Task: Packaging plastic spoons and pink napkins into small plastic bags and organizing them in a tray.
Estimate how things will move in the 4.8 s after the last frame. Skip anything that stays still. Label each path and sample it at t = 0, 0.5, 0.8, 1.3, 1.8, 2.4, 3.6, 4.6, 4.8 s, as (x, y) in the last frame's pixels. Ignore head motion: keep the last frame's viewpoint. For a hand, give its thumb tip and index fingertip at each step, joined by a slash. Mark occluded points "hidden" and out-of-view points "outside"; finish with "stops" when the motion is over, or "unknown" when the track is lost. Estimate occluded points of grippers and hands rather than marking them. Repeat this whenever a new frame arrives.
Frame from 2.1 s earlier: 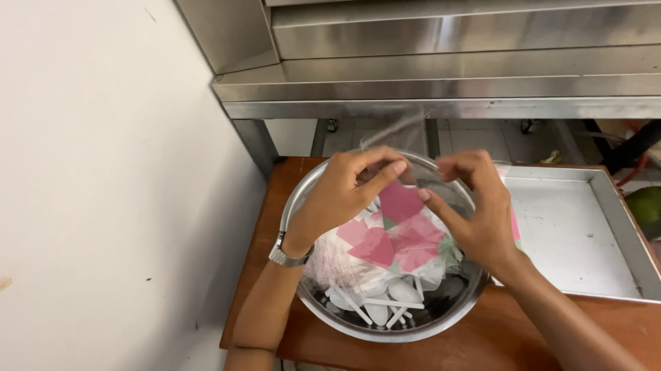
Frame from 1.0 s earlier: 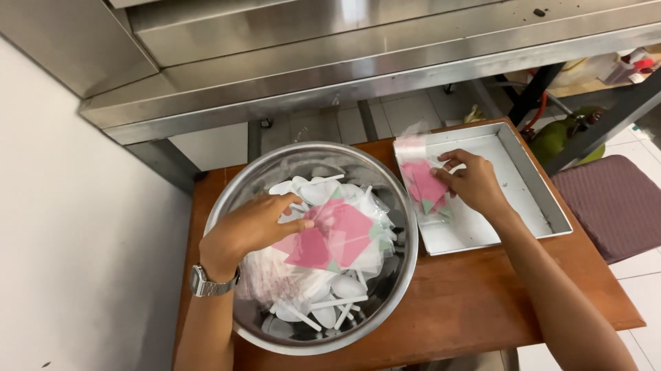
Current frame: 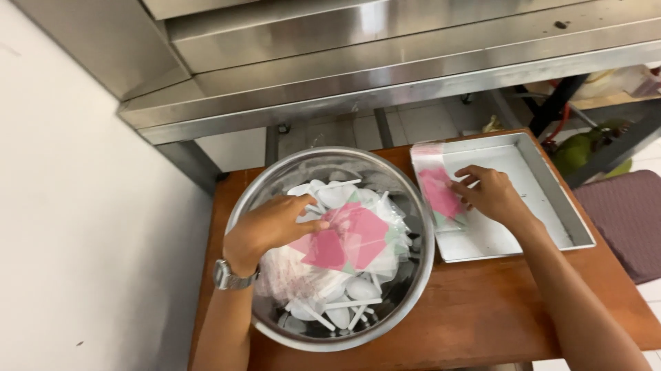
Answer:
clear plastic bag with pink print: (438, 187) (410, 192) stops
clear plastic bag with pink print: hidden hidden hidden (330, 207) (309, 166) (306, 173) (361, 145) (312, 202) (319, 200)
left hand: (325, 230)/(315, 210) (311, 263)/(307, 241) (307, 226)/(293, 235) (277, 166)/(282, 166) (283, 159)/(277, 190) (307, 189)/(300, 179) (331, 206)/(311, 149) (301, 183)/(294, 165) (287, 174)/(284, 144)
right hand: (452, 187)/(457, 180) (456, 160)/(457, 163) (412, 203)/(383, 201) (341, 226)/(351, 197) (340, 189)/(344, 182) (339, 189)/(340, 179) (374, 146)/(377, 140) (333, 204)/(331, 201) (335, 215)/(322, 185)

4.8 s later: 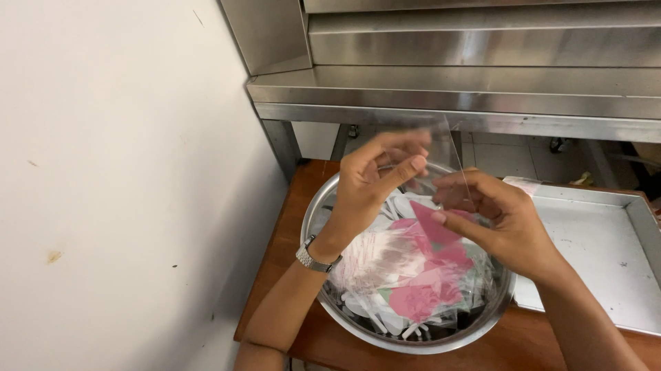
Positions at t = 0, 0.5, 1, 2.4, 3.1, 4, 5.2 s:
clear plastic bag with pink print: (439, 200) (438, 183) (573, 186) (534, 220) (543, 193) stops
clear plastic bag with pink print: hidden hidden hidden hidden hidden (431, 241) (436, 166)
left hand: (421, 168)/(426, 140) (428, 169)/(444, 161) (436, 166)/(437, 146) (441, 178)/(440, 166) (411, 246)/(400, 224) (429, 227)/(428, 209) (429, 185)/(442, 144)
right hand: (438, 220)/(434, 188) (443, 194)/(453, 177) (577, 164)/(575, 163) (545, 227)/(546, 221) (456, 230)/(447, 219) (449, 220)/(437, 212) (489, 207)/(454, 181)

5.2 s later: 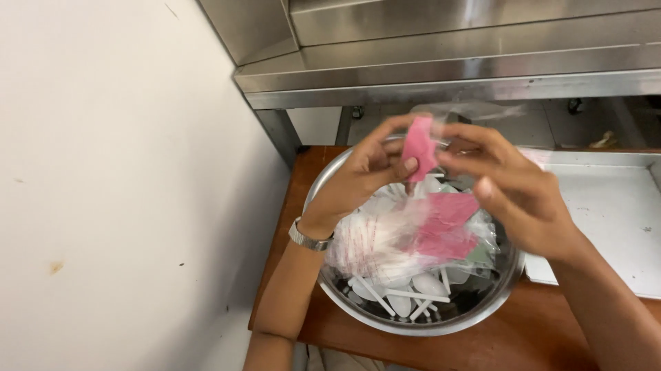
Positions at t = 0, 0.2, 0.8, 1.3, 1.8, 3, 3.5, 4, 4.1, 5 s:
clear plastic bag with pink print: (421, 144) (416, 141) (410, 131) (462, 133) (433, 178) (546, 189) (543, 196) (533, 206) stops
left hand: (416, 165)/(429, 119) (405, 161)/(436, 136) (387, 154)/(436, 137) (430, 170)/(431, 147) (413, 137)/(417, 133) (411, 136)/(418, 128) (414, 136)/(421, 132) (432, 179)/(434, 178) (425, 183)/(425, 180) (420, 186)/(374, 185)
right hand: (478, 184)/(440, 159) (477, 206)/(430, 180) (474, 186)/(458, 143) (486, 133)/(477, 125) (439, 172)/(437, 164) (568, 178)/(564, 176) (558, 184)/(563, 186) (561, 179)/(565, 177) (562, 167)/(554, 170) (448, 159)/(450, 158)

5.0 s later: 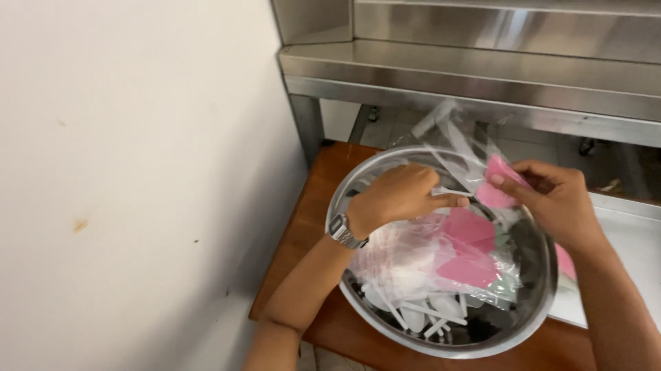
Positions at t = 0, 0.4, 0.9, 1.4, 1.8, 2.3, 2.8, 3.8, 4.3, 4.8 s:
clear plastic bag with pink print: (480, 165) (489, 172) (478, 185) (466, 187) (499, 164) (487, 179) (625, 190) (570, 232) (592, 235) (582, 230)
left hand: (469, 205)/(418, 195) (473, 156)/(475, 144) (475, 155)/(467, 143) (463, 135)/(465, 125) (462, 129)/(431, 121) (482, 156)/(493, 150) (501, 164)/(498, 152) (500, 171)/(497, 163) (500, 176)/(494, 169) (500, 179)/(495, 171)
right hand: (494, 181)/(495, 181) (490, 190)/(482, 188) (483, 198)/(477, 191) (474, 207)/(472, 199) (513, 171)/(513, 171) (502, 177)/(524, 155) (647, 158)/(639, 162) (568, 234)/(587, 231) (568, 305)/(597, 230) (559, 293)/(581, 222)

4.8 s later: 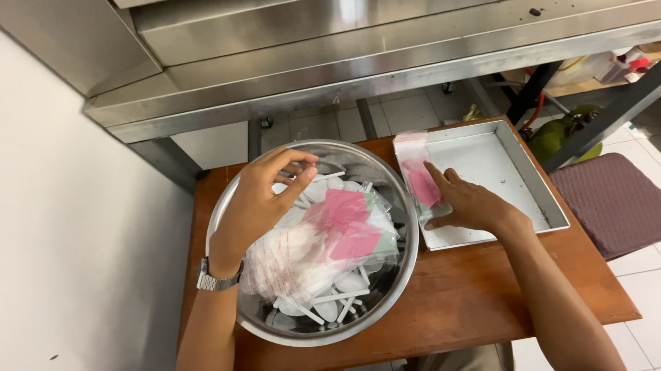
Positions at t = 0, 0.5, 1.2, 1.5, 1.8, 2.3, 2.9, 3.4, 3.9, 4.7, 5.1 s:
clear plastic bag with pink print: (419, 177) (420, 199) (420, 199) (420, 199) (420, 199) (420, 199) (420, 199) (420, 199) (420, 199) hidden hidden
clear plastic bag with pink print: hidden hidden hidden (335, 201) (337, 177) (321, 192) (329, 176) (339, 184) (412, 142) (418, 175) (420, 177)
left hand: (317, 170)/(318, 162) (313, 173)/(316, 166) (312, 190)/(304, 192) (303, 198)/(294, 210) (316, 207)/(286, 225) (279, 170)/(275, 145) (270, 158)/(270, 155) (280, 164)/(285, 154) (280, 150)/(284, 132) (286, 151)/(288, 139) (288, 152)/(291, 142)
right hand: (433, 232)/(427, 166) (422, 227)/(423, 161) (354, 204)/(351, 192) (344, 210)/(343, 187) (342, 182)/(356, 182) (342, 204)/(315, 187) (352, 187)/(341, 191) (356, 188)/(350, 193) (420, 136)/(420, 149) (440, 179)/(441, 172) (436, 176)/(440, 165)

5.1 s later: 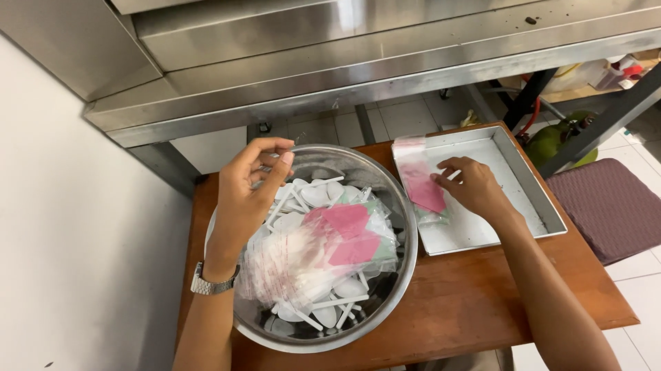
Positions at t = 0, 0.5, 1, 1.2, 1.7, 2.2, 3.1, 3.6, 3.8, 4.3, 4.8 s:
clear plastic bag with pink print: (419, 181) (414, 206) stops
clear plastic bag with pink print: hidden hidden (334, 192) (327, 155) (322, 169) (322, 167) (311, 175) (286, 177) (301, 181) (322, 173) (435, 124)
left hand: (290, 156)/(294, 146) (311, 193)/(310, 190) (294, 170)/(295, 171) (247, 144)/(227, 127) (267, 168)/(267, 141) (265, 162)/(270, 151) (273, 171)/(261, 169) (294, 187)/(280, 177) (309, 199)/(293, 186) (323, 210)/(324, 200) (324, 196)/(322, 177)
right hand: (436, 180)/(439, 170) (420, 167)/(412, 177) (353, 203)/(360, 197) (343, 180)/(347, 180) (347, 187)/(342, 187) (347, 192)/(337, 196) (336, 205)/(317, 142) (341, 213)/(316, 151) (334, 206)/(318, 175) (361, 141)/(383, 108) (442, 101)/(445, 90)

